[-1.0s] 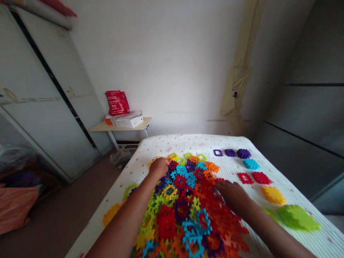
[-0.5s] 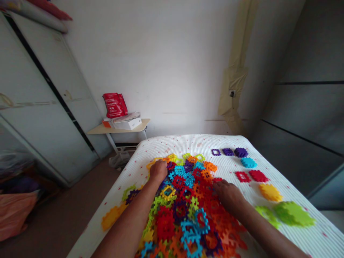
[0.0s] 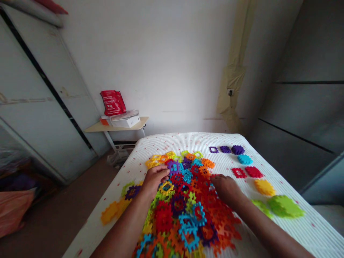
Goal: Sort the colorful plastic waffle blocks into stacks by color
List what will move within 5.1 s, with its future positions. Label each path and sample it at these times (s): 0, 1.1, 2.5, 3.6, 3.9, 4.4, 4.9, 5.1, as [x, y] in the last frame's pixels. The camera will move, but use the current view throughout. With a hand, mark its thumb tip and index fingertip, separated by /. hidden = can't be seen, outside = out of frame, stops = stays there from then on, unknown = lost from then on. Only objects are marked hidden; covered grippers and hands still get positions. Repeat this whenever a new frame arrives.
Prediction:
purple waffle block: [173, 166] [219, 146] [226, 149] stops
purple waffle block: hidden hidden [160, 171] [160, 172] [178, 181] [181, 180] [186, 189] [202, 160]
left hand: [170, 170]/[169, 169] [180, 189]/[182, 185] [181, 192]/[184, 187] [155, 175]/[156, 174] [173, 179]/[172, 177] [183, 189]/[180, 175] [183, 189]/[179, 174] [179, 187]/[181, 180]
right hand: [218, 184]/[213, 185] [221, 152]/[217, 145] [223, 146]/[218, 140] [215, 187]/[209, 183] [214, 184]/[211, 185] [197, 201]/[188, 180] [194, 200]/[184, 183] [205, 170]/[199, 159]

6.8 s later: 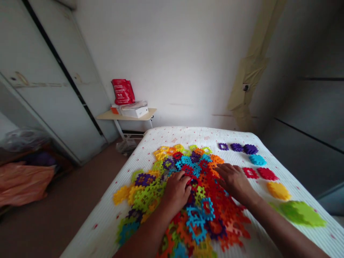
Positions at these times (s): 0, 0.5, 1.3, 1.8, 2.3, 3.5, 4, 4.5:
purple waffle block: hidden hidden [177, 161] [179, 157] [207, 194] [225, 144] stops
left hand: [189, 187]/[192, 180] [164, 164]/[168, 162] [175, 162]/[179, 160] [177, 159]/[178, 157] [199, 193]/[205, 196] [148, 169]/[150, 169] unknown
right hand: [219, 177]/[215, 172] [222, 186]/[219, 183] [221, 186]/[219, 183] [222, 185]/[221, 186] [223, 191]/[217, 183] [229, 149]/[225, 142] [226, 148]/[223, 143] [222, 142]/[219, 139]

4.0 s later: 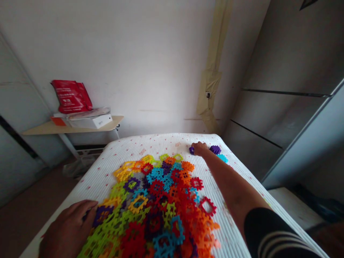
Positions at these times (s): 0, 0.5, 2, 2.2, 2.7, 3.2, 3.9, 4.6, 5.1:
purple waffle block: [101, 214] [101, 214] [115, 206] [142, 209] [159, 212] [196, 150] [203, 149] [205, 150] [206, 151]
right hand: [196, 153]/[193, 148] [191, 148]/[188, 145] [192, 201]/[189, 199] [186, 203]/[181, 191] [167, 227]/[160, 208] [198, 156]/[195, 148] [206, 151]/[203, 146] [197, 159]/[191, 152] [201, 206]/[203, 210]

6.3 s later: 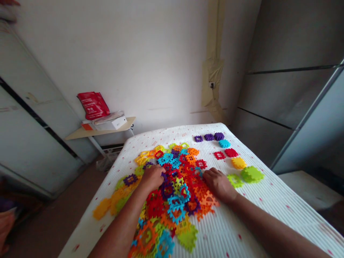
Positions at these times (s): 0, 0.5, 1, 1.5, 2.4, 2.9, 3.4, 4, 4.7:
red waffle block: [167, 168] [167, 168] [168, 170] [163, 172] [173, 177] [215, 149] [218, 153] stops
left hand: [161, 176]/[165, 173] [164, 175]/[165, 174] [164, 175]/[165, 176] [160, 168]/[160, 172] [171, 177]/[172, 176] [172, 181]/[173, 181] [171, 182]/[172, 181] [171, 183]/[173, 182] [169, 166]/[175, 167]
right hand: [202, 179]/[205, 183] [203, 179]/[205, 182] [203, 178]/[205, 182] [203, 179]/[206, 182] [176, 186]/[172, 171] [219, 155]/[214, 148] [222, 160]/[217, 152] [223, 160]/[217, 154] [206, 177]/[205, 176]

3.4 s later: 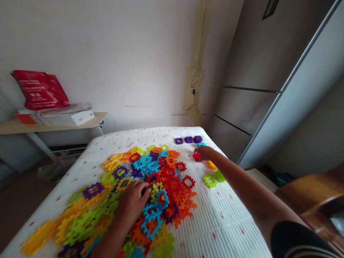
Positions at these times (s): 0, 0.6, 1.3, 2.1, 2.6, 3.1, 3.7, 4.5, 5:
light blue waffle block: [145, 161] [145, 161] [145, 160] [143, 164] [151, 175] [154, 176] [192, 146] stops
left hand: [147, 189]/[149, 188] [147, 190]/[150, 189] [146, 171]/[153, 171] [145, 168]/[142, 167] [149, 177]/[147, 177] [151, 182]/[151, 180] [151, 189]/[152, 187] [145, 186]/[151, 183] [137, 165]/[141, 163]
right hand: [200, 162]/[196, 154] [200, 162]/[195, 156] [184, 180]/[183, 179] [185, 178]/[183, 180] [162, 182]/[160, 168] [159, 181]/[157, 171] [195, 150]/[191, 144] [189, 150]/[185, 147] [183, 171]/[181, 172]

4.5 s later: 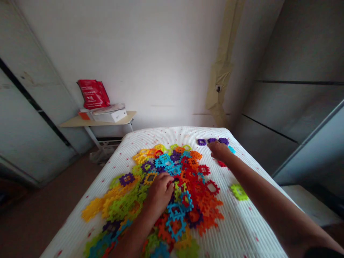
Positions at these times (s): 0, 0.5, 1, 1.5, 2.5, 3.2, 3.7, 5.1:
light blue waffle block: [162, 161] [162, 161] [166, 154] [175, 179] [215, 149] [213, 150] [217, 150] [217, 150]
left hand: [170, 183]/[174, 182] [161, 162]/[165, 160] [161, 156]/[163, 154] [171, 180]/[164, 163] [166, 184]/[171, 182] [166, 185]/[170, 182] [165, 183]/[170, 181] [174, 154]/[173, 151]
right hand: [214, 153]/[209, 149] [206, 175]/[204, 175] [206, 175]/[203, 175] [190, 186]/[185, 172] [219, 152]/[213, 146] [218, 155]/[211, 150] [209, 160]/[200, 153] [201, 177]/[199, 175]

